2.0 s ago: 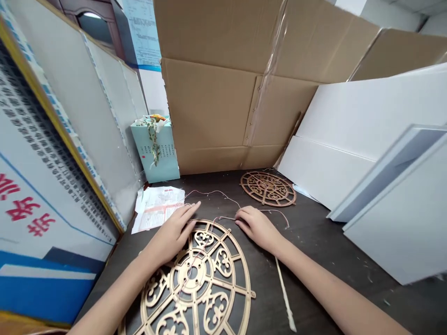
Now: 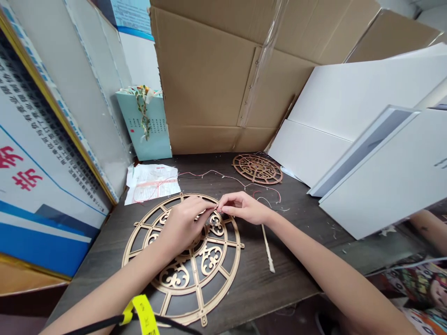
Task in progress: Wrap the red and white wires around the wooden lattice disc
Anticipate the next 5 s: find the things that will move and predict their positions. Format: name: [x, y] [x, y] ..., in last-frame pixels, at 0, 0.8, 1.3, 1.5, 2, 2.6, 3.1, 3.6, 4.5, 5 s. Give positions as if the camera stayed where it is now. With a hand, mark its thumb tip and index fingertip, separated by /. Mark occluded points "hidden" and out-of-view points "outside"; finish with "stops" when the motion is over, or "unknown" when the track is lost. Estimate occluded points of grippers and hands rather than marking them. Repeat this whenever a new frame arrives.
red and white LED wire: [237, 181] [222, 177] [232, 171] [233, 163] [235, 168] [233, 168] [233, 170] [234, 171] [251, 185] [248, 187]
left hand: [212, 211]/[217, 209] [210, 213]/[215, 216] [197, 199]/[202, 201] [196, 196]/[201, 198] [198, 198]/[202, 201] [206, 198]/[205, 196] [201, 197]/[202, 194] [199, 201]/[200, 194] [203, 203]/[206, 197] [200, 206]/[203, 202]
right hand: [220, 211]/[217, 213] [221, 174]/[224, 176] [233, 173]/[235, 174] [246, 167]/[245, 171] [241, 176]/[243, 178] [241, 177]/[243, 179] [241, 177]/[243, 179] [240, 177]/[242, 180] [261, 176]/[261, 178] [256, 200]/[257, 201]

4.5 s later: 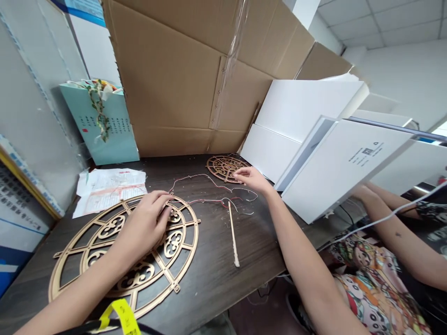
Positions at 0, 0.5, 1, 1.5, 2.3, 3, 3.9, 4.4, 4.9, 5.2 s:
red and white LED wire: [222, 186] [219, 188] [222, 186] [206, 181] [227, 185] [221, 185] [202, 178] [166, 188] [170, 193] [170, 193]
left hand: [172, 208]/[176, 201] [170, 211]/[174, 207] [167, 208]/[169, 205] [152, 196]/[153, 199] [172, 212]/[174, 207] [143, 201]/[149, 203] [114, 193]/[112, 198] [110, 179]/[114, 180] [102, 183]/[96, 166] [153, 200]/[161, 191]
right hand: [232, 177]/[233, 179] [227, 200]/[229, 201] [240, 175]/[241, 181] [217, 196]/[222, 199] [291, 157]/[284, 172] [240, 185]/[240, 187] [213, 185]/[220, 185] [161, 186]/[160, 181] [133, 176]/[141, 181] [130, 153]/[139, 161]

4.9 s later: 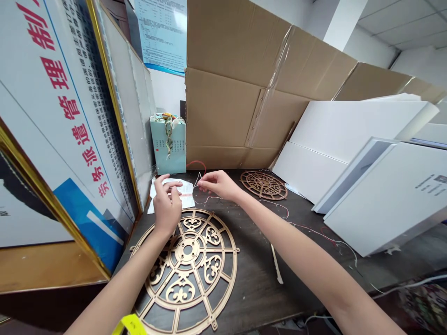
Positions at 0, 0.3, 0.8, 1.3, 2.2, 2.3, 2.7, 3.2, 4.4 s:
red and white LED wire: [220, 200] [225, 201] [230, 209] [233, 212] [259, 207] [259, 206] [265, 205] [263, 203] [251, 205]
thin wooden stick: [277, 262] [277, 262] [277, 262] [277, 262] [277, 262] [277, 262] [277, 262] [267, 242] [269, 247]
left hand: [176, 188]/[172, 175] [209, 205]/[213, 198] [212, 206]/[213, 205] [212, 202]/[212, 206] [180, 184]/[177, 183] [180, 186]/[173, 182] [218, 214]/[217, 209] [216, 219]/[213, 212] [221, 212]/[227, 209]
right hand: [196, 184]/[199, 189] [203, 168]/[202, 173] [212, 171]/[213, 175] [210, 192]/[210, 194] [279, 195]/[278, 198] [283, 212]/[279, 212] [278, 248]/[272, 232] [279, 255]/[269, 243] [258, 188]/[255, 199]

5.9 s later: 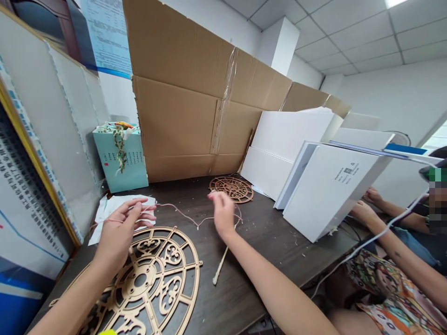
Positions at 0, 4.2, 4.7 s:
red and white LED wire: [203, 221] [232, 225] [232, 225]

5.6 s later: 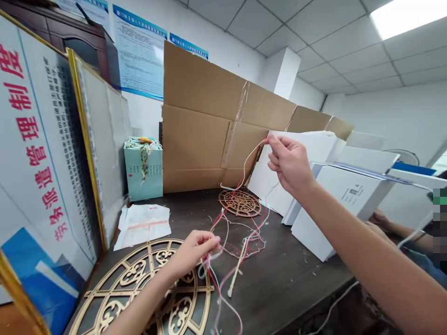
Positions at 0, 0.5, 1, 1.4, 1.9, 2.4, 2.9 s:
red and white LED wire: [223, 212] [243, 255] [257, 264] [225, 242] [221, 264] [232, 288] [227, 289]
left hand: [223, 236]/[218, 251] [198, 228]/[194, 239] [225, 251]/[224, 243] [228, 254]/[228, 259] [228, 257]/[225, 268] [208, 237]/[202, 245] [195, 227]/[199, 227]
right hand: [267, 131]/[265, 144] [292, 142]/[291, 153] [263, 176]/[259, 186] [220, 196]/[219, 208] [210, 205]/[210, 219] [217, 213]/[225, 225] [210, 221]/[215, 235]

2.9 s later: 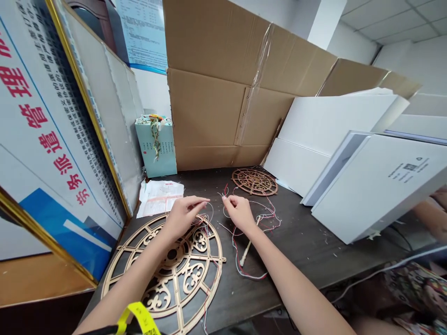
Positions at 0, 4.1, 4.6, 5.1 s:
red and white LED wire: [262, 219] [257, 216] [260, 221] [242, 220]
red and white LED wire: [239, 261] hidden [192, 232] [194, 231]
darker wired wooden lattice disc: [254, 181] [254, 181] [266, 200] [265, 197]
right hand: [222, 198]/[227, 212] [268, 198]/[271, 202] [282, 164]/[291, 173] [248, 228]/[245, 213]

